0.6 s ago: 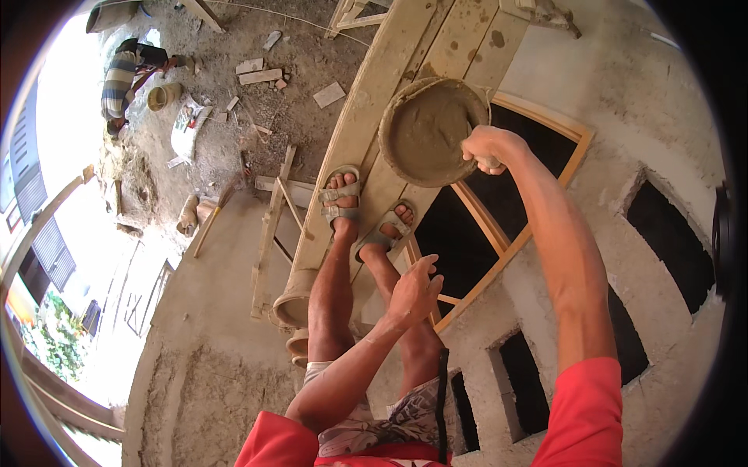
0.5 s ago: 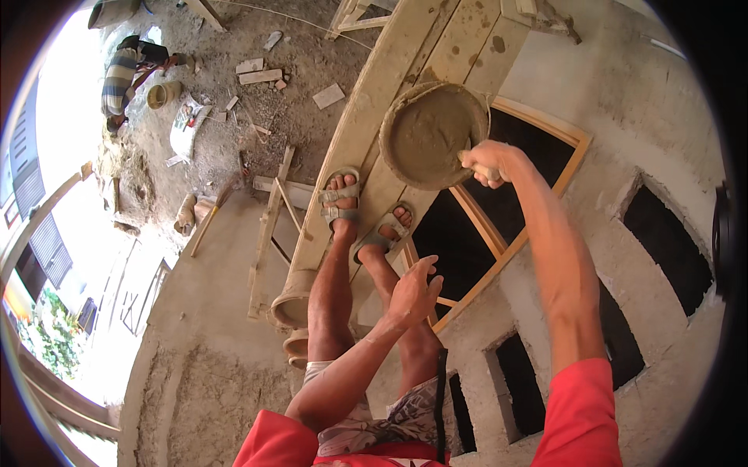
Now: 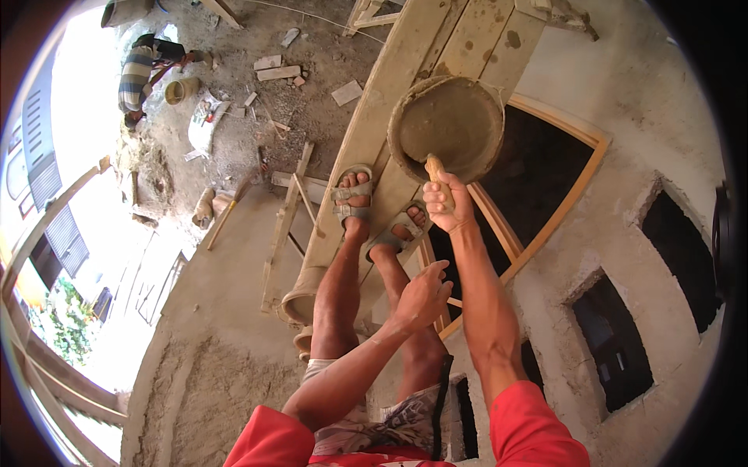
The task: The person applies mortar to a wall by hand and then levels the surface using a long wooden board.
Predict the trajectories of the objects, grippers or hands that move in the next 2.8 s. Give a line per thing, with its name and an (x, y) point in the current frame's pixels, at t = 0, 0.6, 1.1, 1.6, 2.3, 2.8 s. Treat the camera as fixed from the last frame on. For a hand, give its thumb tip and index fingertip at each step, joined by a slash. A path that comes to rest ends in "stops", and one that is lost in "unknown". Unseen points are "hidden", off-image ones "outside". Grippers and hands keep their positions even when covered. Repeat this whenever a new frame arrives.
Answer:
wooden-handled trowel: (434, 167) (454, 172) (443, 148) (447, 160) (487, 120) (485, 144)
right hand: (443, 174)/(434, 175) (461, 195)/(454, 181) (451, 184)/(450, 163) (446, 191)/(447, 190) (491, 149)/(489, 148) (488, 162)/(490, 165)

